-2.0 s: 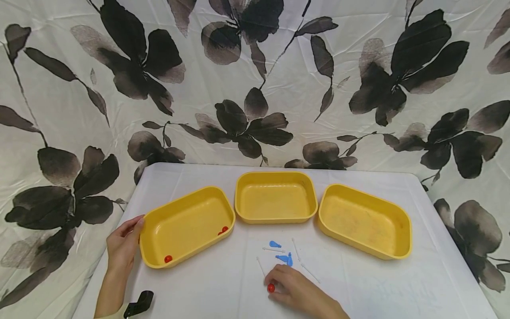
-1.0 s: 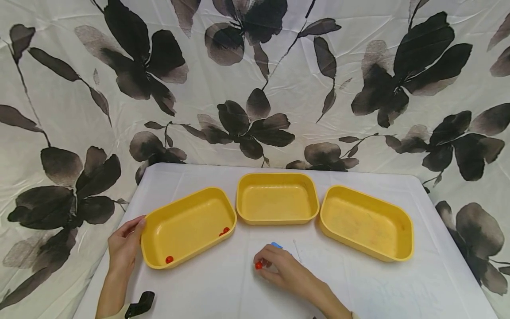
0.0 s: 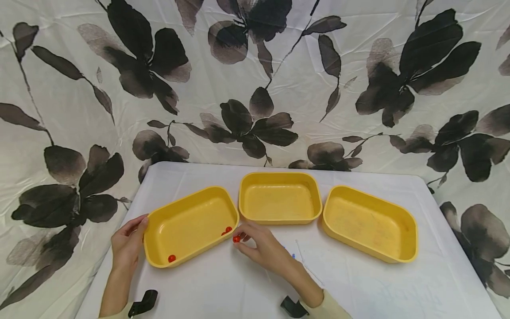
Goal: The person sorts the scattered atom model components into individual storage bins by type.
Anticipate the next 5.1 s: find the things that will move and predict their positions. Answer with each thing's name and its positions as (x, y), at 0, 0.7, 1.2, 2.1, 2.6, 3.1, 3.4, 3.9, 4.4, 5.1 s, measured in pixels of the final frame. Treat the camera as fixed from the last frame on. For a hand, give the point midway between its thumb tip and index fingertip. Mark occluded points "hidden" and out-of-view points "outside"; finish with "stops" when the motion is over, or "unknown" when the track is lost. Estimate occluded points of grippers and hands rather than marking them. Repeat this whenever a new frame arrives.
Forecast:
red atom ball: (236, 239) (220, 228) (216, 228) (208, 232) (209, 236) hidden hidden hidden (218, 237) (218, 237)
right hand: (226, 241) (212, 231) (208, 229) (200, 233) (201, 237) (203, 237) (201, 231) (206, 227) (217, 226) (239, 229)

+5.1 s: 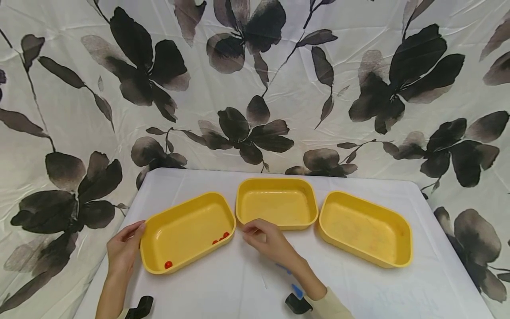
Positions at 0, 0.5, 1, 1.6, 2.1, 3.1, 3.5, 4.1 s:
left hand: (137, 222) (137, 220) (152, 218) (180, 222) (203, 224) (243, 228) (249, 229) (249, 225)
right hand: (236, 233) (249, 235) (263, 237) (276, 241) (288, 243) (292, 248) (288, 250) (288, 251)

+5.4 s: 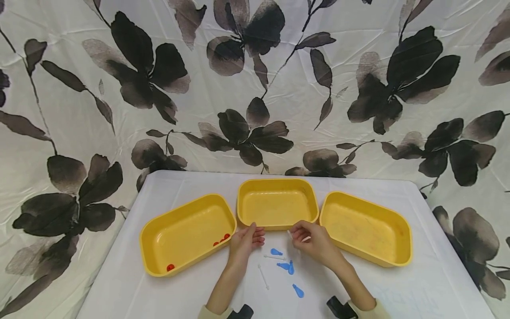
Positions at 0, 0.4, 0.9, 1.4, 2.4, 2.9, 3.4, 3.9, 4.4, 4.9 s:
thin white bond stick: (290, 236) (289, 219) (285, 210) stops
right hand: (284, 236) (282, 220) (277, 206) (274, 201) (276, 206) (280, 205) (283, 205) (284, 210) (280, 220) (276, 235)

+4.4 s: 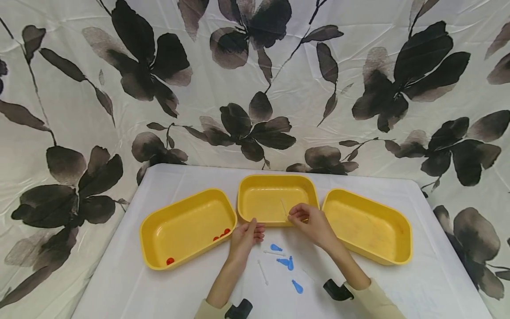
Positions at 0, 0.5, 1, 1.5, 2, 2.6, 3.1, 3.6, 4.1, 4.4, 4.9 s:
thin white bond stick: (275, 253) (275, 253) (275, 253) (274, 254) (272, 253) (275, 244) (277, 228) (279, 216) (277, 206) (274, 202) (273, 202)
right hand: (282, 216) (277, 231) (270, 246) (267, 251) (267, 252) (269, 245) (270, 230) (271, 214) (269, 202) stops

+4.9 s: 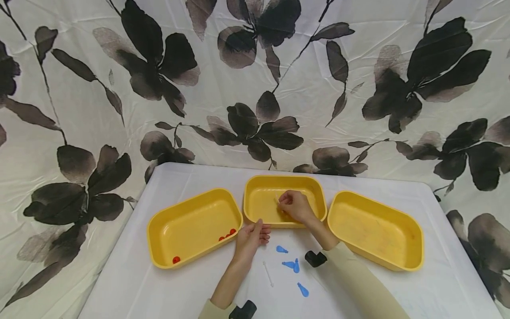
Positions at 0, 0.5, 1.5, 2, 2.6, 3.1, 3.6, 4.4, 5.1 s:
right hand: (272, 203) (272, 206) (279, 207) (282, 207) (282, 218) (277, 237) (268, 254) (262, 264) (267, 261)

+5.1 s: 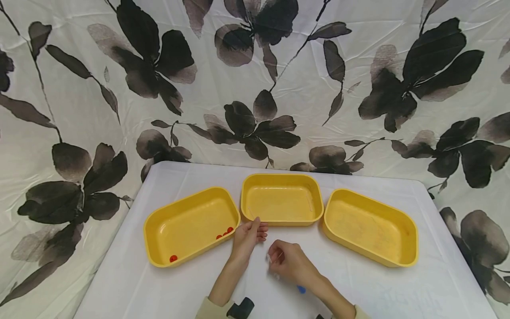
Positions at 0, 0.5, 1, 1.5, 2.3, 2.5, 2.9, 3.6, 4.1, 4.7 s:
thin white bond stick: (271, 264) (278, 252) (280, 233) (280, 220) (276, 210) (276, 210) stops
right hand: (264, 259) (271, 248) (272, 231) (272, 213) (268, 200) (268, 201) (265, 205) (267, 208) (275, 207) (282, 209)

